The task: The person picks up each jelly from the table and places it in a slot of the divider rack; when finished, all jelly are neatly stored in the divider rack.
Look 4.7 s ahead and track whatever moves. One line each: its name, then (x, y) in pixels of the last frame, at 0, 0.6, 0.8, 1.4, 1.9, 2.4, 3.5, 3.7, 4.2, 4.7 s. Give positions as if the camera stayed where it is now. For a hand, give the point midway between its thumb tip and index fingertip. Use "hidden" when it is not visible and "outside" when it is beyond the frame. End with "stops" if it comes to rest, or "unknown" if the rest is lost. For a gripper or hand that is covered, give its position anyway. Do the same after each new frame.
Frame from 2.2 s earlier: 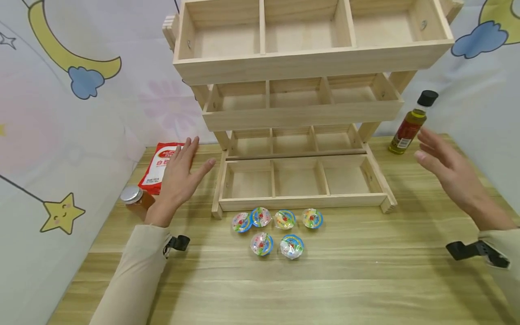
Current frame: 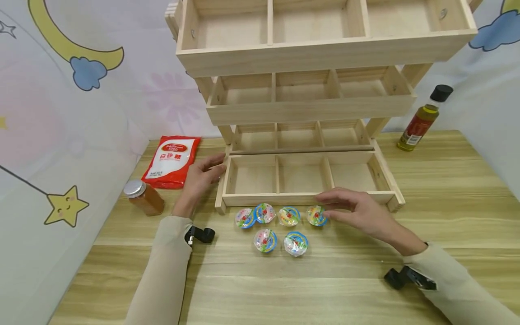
yellow jelly cup: (318, 216) (317, 216) (317, 215) (316, 216) (309, 201) (292, 187) (259, 171) (256, 169) (250, 168) (244, 166)
right hand: (315, 206) (311, 213) (310, 215) (308, 215) (303, 201) (286, 187) (254, 170) (250, 169) (244, 167) (239, 166)

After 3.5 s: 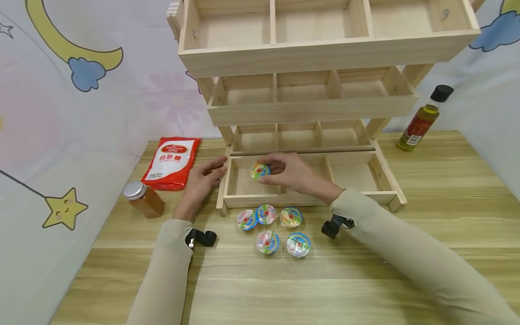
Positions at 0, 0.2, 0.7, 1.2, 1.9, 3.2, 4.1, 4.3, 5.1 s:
yellow jelly cup: (260, 172) (257, 170) (251, 169) (245, 167) (244, 168) stops
right hand: (255, 171) (252, 170) (245, 168) (240, 167) (240, 168) (238, 170) (253, 168) (259, 173) (278, 191)

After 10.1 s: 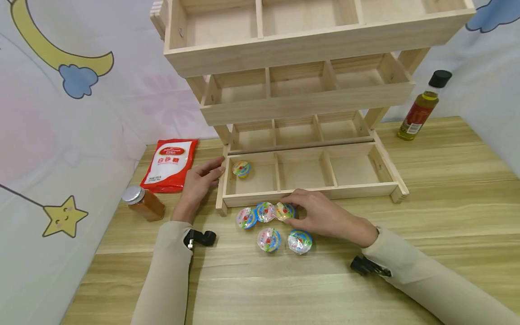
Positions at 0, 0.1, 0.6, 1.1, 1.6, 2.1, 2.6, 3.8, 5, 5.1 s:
yellow jelly cup: (284, 211) (285, 212) (286, 212) (287, 208) (285, 205) (276, 189) (262, 177) (244, 183) stops
right hand: (278, 211) (279, 212) (280, 212) (280, 209) (279, 205) (271, 191) (255, 179) (238, 184) (240, 184) (242, 183)

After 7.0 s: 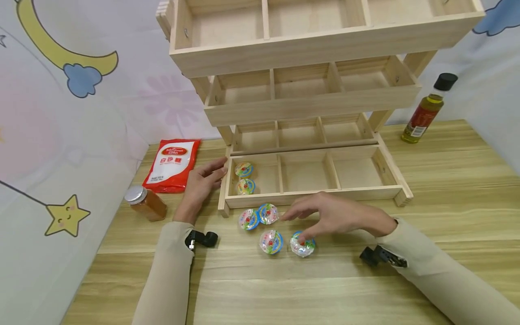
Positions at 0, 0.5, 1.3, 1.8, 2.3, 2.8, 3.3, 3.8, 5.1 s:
white jelly cup: (302, 244) (302, 244) (300, 241) (300, 240) (298, 231) (296, 203) (288, 169) (291, 163) (291, 165)
right hand: (285, 231) (291, 242) (292, 243) (293, 241) (291, 232) (289, 205) (280, 172) (284, 164) (284, 166)

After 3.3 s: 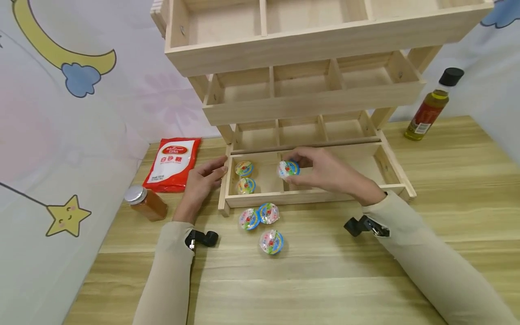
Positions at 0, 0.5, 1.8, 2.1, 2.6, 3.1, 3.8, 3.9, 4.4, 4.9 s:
right hand: (281, 172) (284, 163) (285, 164) (286, 164) (285, 161) (276, 184) (272, 208) (272, 209) (271, 212) (266, 213)

